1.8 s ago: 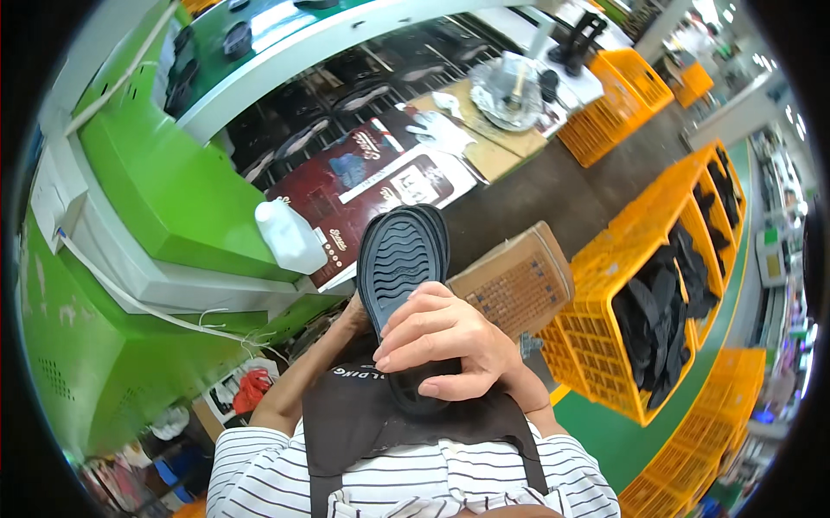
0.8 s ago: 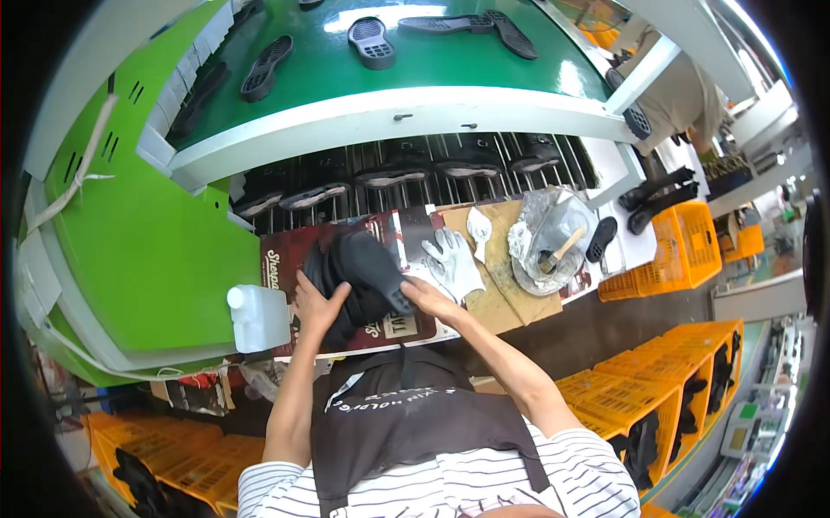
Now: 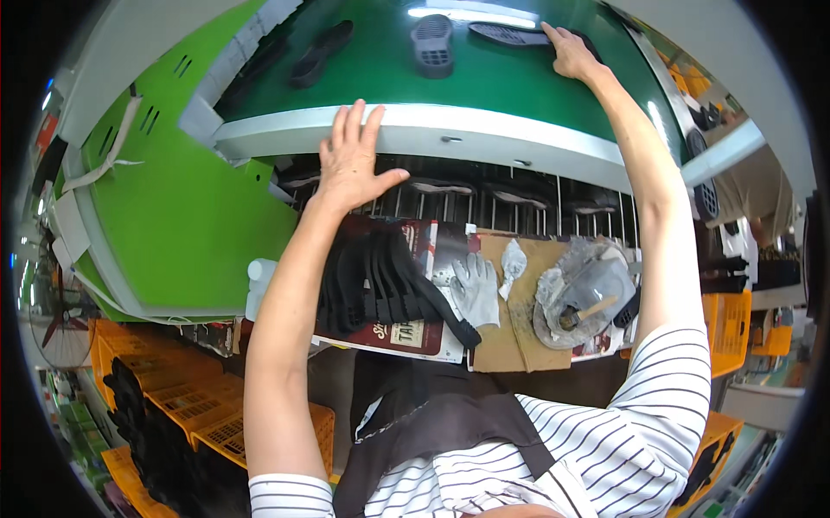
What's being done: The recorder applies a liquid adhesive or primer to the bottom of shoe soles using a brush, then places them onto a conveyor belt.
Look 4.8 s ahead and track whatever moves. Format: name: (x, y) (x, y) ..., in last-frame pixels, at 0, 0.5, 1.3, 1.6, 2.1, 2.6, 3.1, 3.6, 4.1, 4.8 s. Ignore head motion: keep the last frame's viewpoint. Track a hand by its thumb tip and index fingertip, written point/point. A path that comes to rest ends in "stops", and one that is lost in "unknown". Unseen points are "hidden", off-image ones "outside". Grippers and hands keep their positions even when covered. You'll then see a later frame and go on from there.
black sole with grid heel: (510, 35) (518, 36) (544, 73) (544, 73) (544, 73) (542, 70) (538, 65) (542, 62) (528, 62) (508, 75)
black sole with grid heel: (585, 49) (585, 49) (593, 80) (596, 48) (609, 79) (627, 87) (624, 87) stops
left hand: (400, 173)/(377, 107) (401, 175)/(380, 106) (404, 176)/(373, 108) (399, 172)/(366, 106) (401, 165)/(364, 108) (558, 112)/(520, 53) (555, 108)/(524, 44) (552, 110)/(541, 39) (538, 100)/(497, 44) (545, 106)/(498, 62)
right hand: (561, 55)/(543, 21) (554, 64)/(558, 49) (576, 56)/(580, 28) (606, 50)/(586, 26) (593, 98)/(611, 82) (616, 108)/(629, 94) (617, 107)/(633, 91) (616, 109)/(631, 95) (619, 112)/(631, 93) (620, 107)/(644, 80)

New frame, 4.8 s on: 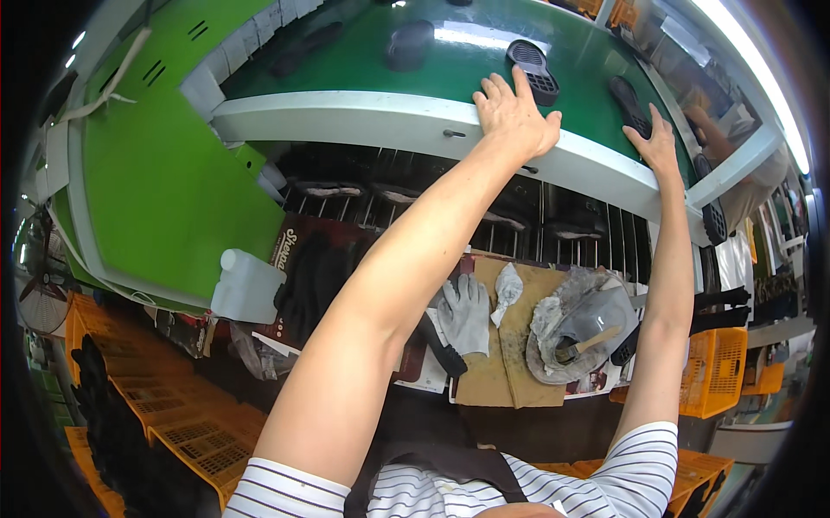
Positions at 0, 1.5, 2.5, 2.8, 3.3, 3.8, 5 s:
black rubber shoe sole: (438, 346) (434, 339) (421, 357) (407, 354) (402, 351) (401, 357) (422, 373)
wooden-handled glue brush: (590, 342) (590, 342) (590, 342) (590, 342) (590, 342) (594, 333) (588, 369)
left hand: (554, 116)/(509, 69) (363, 386)/(367, 370) (418, 364)/(427, 343) (400, 358)/(411, 339) (369, 346)/(408, 345) (371, 348)/(411, 349) (437, 393)/(442, 360)
right hand: (628, 128)/(652, 103) (466, 337)/(469, 319) (417, 391)/(431, 362) (407, 396)/(419, 362) (419, 403)/(421, 374) (589, 337)/(592, 338) (577, 358)/(577, 359)

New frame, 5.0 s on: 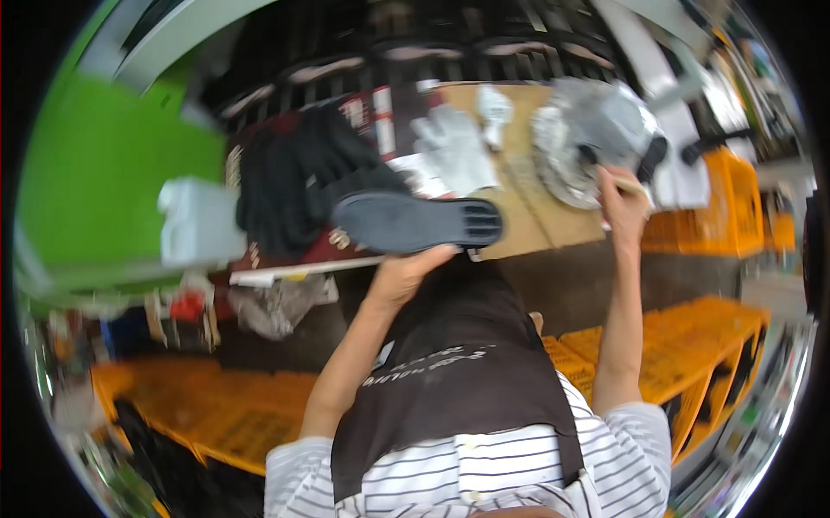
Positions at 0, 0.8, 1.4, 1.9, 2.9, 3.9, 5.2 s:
black rubber shoe sole: (418, 223) (425, 198) (442, 200) (452, 212) (425, 260) (389, 242) (422, 287)
wooden-handled glue brush: (619, 180) (617, 202) (542, 225) (470, 256) (484, 207) (434, 256) (437, 294)
left hand: (449, 251)/(440, 207) (462, 223)/(442, 171) (496, 214)/(476, 159) (496, 248)/(476, 178) (384, 258)/(449, 258) (343, 217)/(405, 215) (430, 232)/(463, 269)
right hand: (601, 171)/(601, 175) (601, 187)/(601, 188) (534, 226)/(540, 213) (453, 259)/(457, 243) (472, 205)/(470, 195) (420, 262)/(417, 248) (456, 306)/(441, 283)

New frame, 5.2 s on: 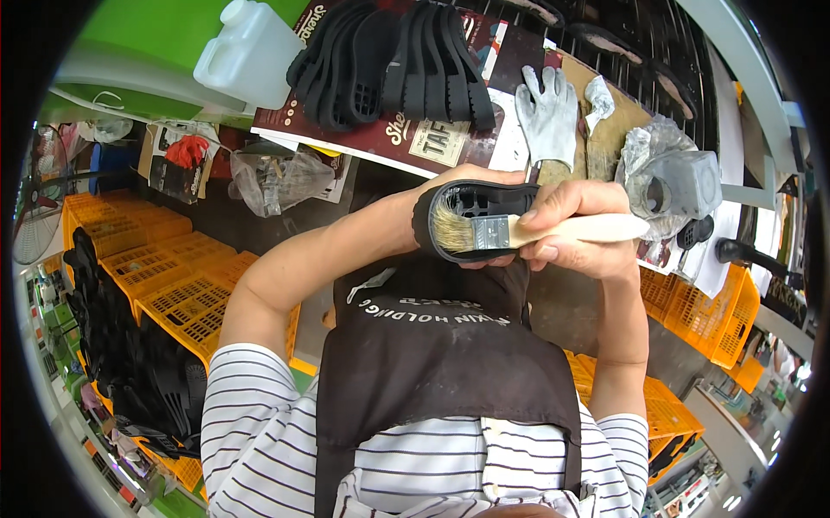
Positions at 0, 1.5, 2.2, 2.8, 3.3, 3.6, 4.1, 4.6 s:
black rubber shoe sole: (480, 220) (480, 180) (476, 188) (461, 168) (458, 166) (454, 159) (456, 158) (474, 154)
wooden-handled glue brush: (538, 231) (553, 224) (572, 178) (487, 241) (549, 177) (483, 261) (493, 204) (550, 207)
left hand: (517, 171)/(530, 224) (461, 122)/(513, 171) (463, 148)/(500, 186) (432, 124)/(485, 157) (430, 128)/(484, 165) (426, 122)/(476, 162) (425, 120)/(478, 151) (445, 123)/(488, 160)
right hand: (539, 254)/(530, 223) (549, 246)/(538, 228) (548, 166)/(548, 162) (498, 255)/(472, 240) (529, 184)/(523, 165) (470, 274)/(456, 260) (490, 227)/(473, 203) (535, 221)/(527, 204)

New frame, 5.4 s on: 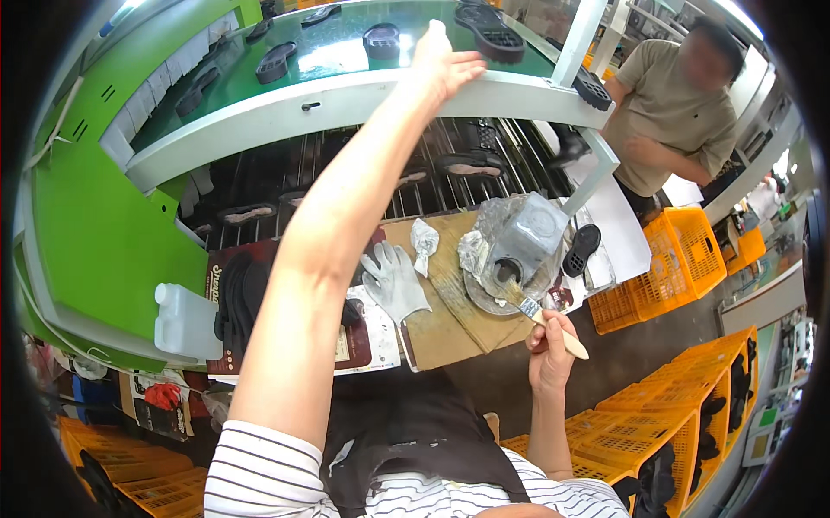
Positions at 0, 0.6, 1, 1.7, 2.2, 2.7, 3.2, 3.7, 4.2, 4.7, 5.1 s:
stack of black shoe soles: (246, 304) (246, 304) (265, 303) (279, 300) (288, 297) (273, 303) stops
black rubber shoe sole: hidden hidden hidden (278, 295) (268, 297) (267, 293) (274, 292) (326, 292) (343, 307) (368, 317) (381, 329)
wooden-handled glue brush: (543, 319) (508, 318) (490, 314) (520, 302) (524, 274) (545, 279) (545, 278) (547, 303) (541, 309) (453, 339) (399, 353)
left hand: (439, 22)/(460, 39) (340, 323)/(338, 310) (362, 331)/(357, 291) (290, 319)/(272, 293) (273, 328)/(256, 315) (289, 326)/(260, 320) (286, 315)/(261, 314) (296, 306)/(332, 290) (383, 330)/(358, 278) (411, 330)/(377, 282) (420, 351)/(393, 294)
right hand: (553, 321)/(545, 314) (506, 311)/(498, 305) (493, 309)/(486, 302) (514, 295)/(510, 289) (512, 270)/(516, 271) (531, 270)/(532, 277) (532, 271)/(531, 271) (532, 290)/(529, 290) (534, 304)/(535, 300) (447, 345)/(450, 329) (392, 359)/(388, 343)

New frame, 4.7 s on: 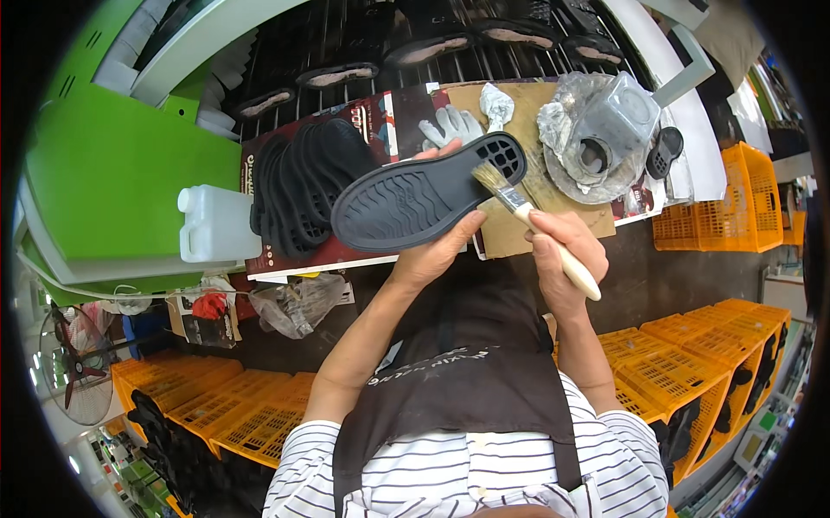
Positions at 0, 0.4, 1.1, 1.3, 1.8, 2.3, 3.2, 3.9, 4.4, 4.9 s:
black rubber shoe sole: (428, 194) (445, 209) (451, 234) (435, 243) (411, 251) (401, 231) (419, 253) (433, 282) (437, 288) (415, 266)
wooden-handled glue brush: (538, 228) (471, 243) (486, 203) (488, 199) (471, 219) (446, 249) (436, 280) (436, 265) (424, 246) (477, 227)
left hand: (482, 212)/(438, 150) (494, 239)/(459, 165) (456, 281)/(469, 228) (411, 258)/(447, 225) (364, 230)/(428, 242) (358, 206)/(413, 202) (404, 209)/(440, 227) (437, 244)/(447, 285) (446, 260)/(455, 292) (415, 226)/(440, 264)
right hand: (529, 235)/(535, 214) (460, 252)/(456, 229) (469, 210)/(467, 191) (470, 205)/(467, 187) (461, 230)/(450, 213) (435, 264)/(420, 248) (436, 306)/(419, 282) (458, 285)/(432, 282) (447, 266)/(423, 283) (490, 243)/(474, 254)

